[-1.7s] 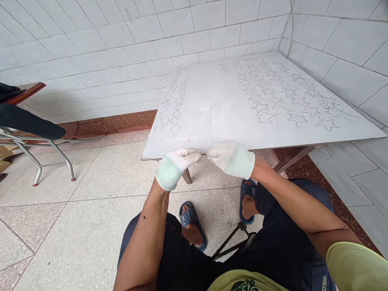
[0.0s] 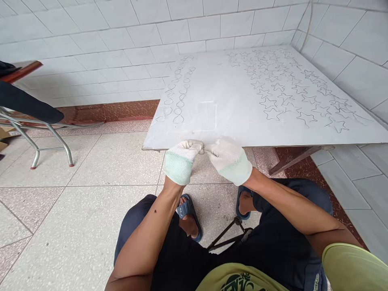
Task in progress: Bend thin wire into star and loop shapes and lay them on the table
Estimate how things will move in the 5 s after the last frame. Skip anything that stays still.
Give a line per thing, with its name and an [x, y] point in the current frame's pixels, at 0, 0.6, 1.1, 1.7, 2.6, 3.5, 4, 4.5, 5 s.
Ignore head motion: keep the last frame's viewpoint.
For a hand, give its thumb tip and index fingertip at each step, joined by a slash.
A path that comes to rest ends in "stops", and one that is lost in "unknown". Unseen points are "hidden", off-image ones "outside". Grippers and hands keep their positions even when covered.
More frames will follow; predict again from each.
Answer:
left hand: [201, 143]/[202, 149] [195, 135]/[200, 143] [202, 143]/[201, 149] [202, 145]/[199, 153] [200, 142]/[200, 151] [203, 139]/[199, 150] [199, 136]/[202, 144] [204, 147]/[202, 153] [201, 144]/[200, 151]
right hand: [207, 150]/[206, 156] [209, 144]/[212, 153] [203, 149]/[203, 153] [207, 148]/[209, 156] [208, 147]/[204, 154] [211, 144]/[207, 150] [218, 146]/[211, 151] [216, 147]/[212, 155] [214, 143]/[212, 151]

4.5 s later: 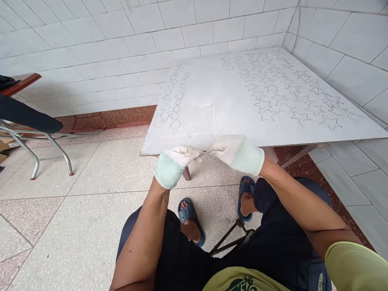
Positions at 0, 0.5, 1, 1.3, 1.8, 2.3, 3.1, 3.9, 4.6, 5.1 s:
left hand: [201, 151]/[199, 157] [197, 147]/[197, 154] [199, 146]/[199, 153] [202, 147]/[204, 153] [197, 144]/[199, 142] [203, 144]/[204, 146] [202, 147]/[202, 154] [203, 149]/[205, 152] [207, 147]/[208, 153] [207, 148]/[208, 155]
right hand: [212, 150]/[209, 158] [210, 146]/[209, 154] [212, 145]/[211, 150] [211, 144]/[207, 148] [207, 140]/[201, 132] [241, 106]/[214, 114] [215, 146]/[211, 152] [210, 142]/[206, 151] [207, 147]/[203, 152] [204, 149]/[204, 156]

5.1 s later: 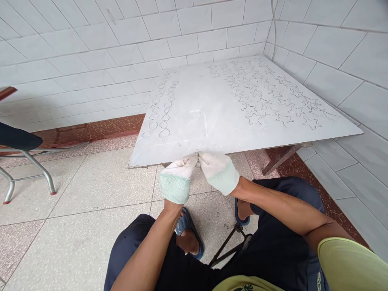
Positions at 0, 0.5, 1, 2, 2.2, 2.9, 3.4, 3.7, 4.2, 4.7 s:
thin wire star piece: [198, 154] [194, 154] [194, 154] [191, 159] [192, 163] [191, 165] [194, 164] [192, 163] [192, 161] [194, 160]
left hand: [197, 157]/[199, 163] [193, 156]/[194, 161] [185, 147]/[192, 157] [190, 158]/[190, 160] [189, 160]/[188, 165] [190, 164]/[188, 170] [193, 163]/[192, 169] [188, 161]/[187, 163] [187, 162]/[185, 166] [192, 164]/[188, 167]
right hand: [195, 158]/[195, 164] [191, 160]/[193, 166] [196, 159]/[192, 164] [194, 161]/[191, 165] [191, 164]/[186, 170] [193, 166]/[194, 174] [196, 168]/[198, 171] [193, 166]/[196, 173] [196, 162]/[200, 167] [198, 159]/[202, 166]

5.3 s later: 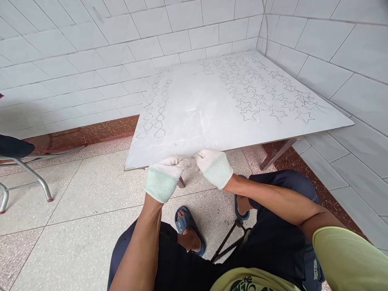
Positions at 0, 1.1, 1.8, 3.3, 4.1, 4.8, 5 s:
thin wire star piece: [192, 159] [190, 158] [187, 161] [191, 154] stops
left hand: [191, 160]/[190, 165] [187, 154]/[188, 157] [186, 159]/[182, 166] [195, 159]/[190, 170] [188, 158]/[185, 170] [188, 158]/[186, 171] [188, 158]/[187, 173]
right hand: [194, 156]/[194, 167] [190, 157]/[191, 170] [190, 156]/[188, 162] [197, 153]/[203, 160] [195, 156]/[203, 165] [194, 156]/[200, 165] [193, 157]/[199, 167]

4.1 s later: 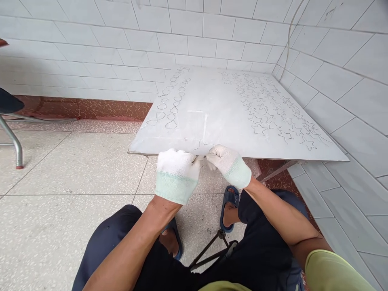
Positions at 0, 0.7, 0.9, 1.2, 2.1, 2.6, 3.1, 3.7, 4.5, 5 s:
thin wire star piece: [202, 150] [203, 149] [202, 150] [204, 149] [204, 143] [208, 146] [207, 148] [207, 158] [203, 158] [201, 166]
left hand: [199, 154]/[191, 167] [198, 155]/[191, 168] [198, 155]/[192, 170] [199, 154]/[193, 164] [191, 155]/[195, 150] [197, 155]/[201, 152] [195, 158]/[197, 163] [195, 168]/[197, 175] [197, 168]/[198, 172] [191, 172]/[190, 180]
right hand: [206, 155]/[211, 165] [204, 154]/[208, 165] [203, 155]/[207, 166] [205, 152]/[209, 163] [199, 155]/[201, 165] [205, 150]/[205, 159] [206, 152]/[206, 160] [205, 160]/[212, 170] [203, 161]/[211, 171] [200, 172]/[208, 178]

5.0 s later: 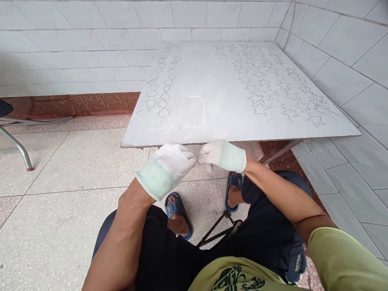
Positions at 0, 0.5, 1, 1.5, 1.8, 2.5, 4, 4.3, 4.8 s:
thin wire star piece: [198, 154] [200, 146] [199, 144] [199, 141] [199, 139] [197, 138] [195, 144] [195, 143] [199, 138]
left hand: [188, 161]/[188, 169] [187, 155]/[187, 160] [185, 153]/[191, 155] [190, 149]/[192, 147] [193, 150]/[197, 145] [182, 142]/[184, 132] [193, 148]/[187, 160] [193, 148]/[187, 157] unknown
right hand: [196, 161]/[205, 167] [198, 153]/[207, 163] [199, 151]/[209, 164] [196, 149]/[202, 159] [197, 149]/[203, 159] [202, 147]/[208, 155] [193, 154]/[201, 161] [192, 151]/[200, 161] [196, 141]/[202, 153]

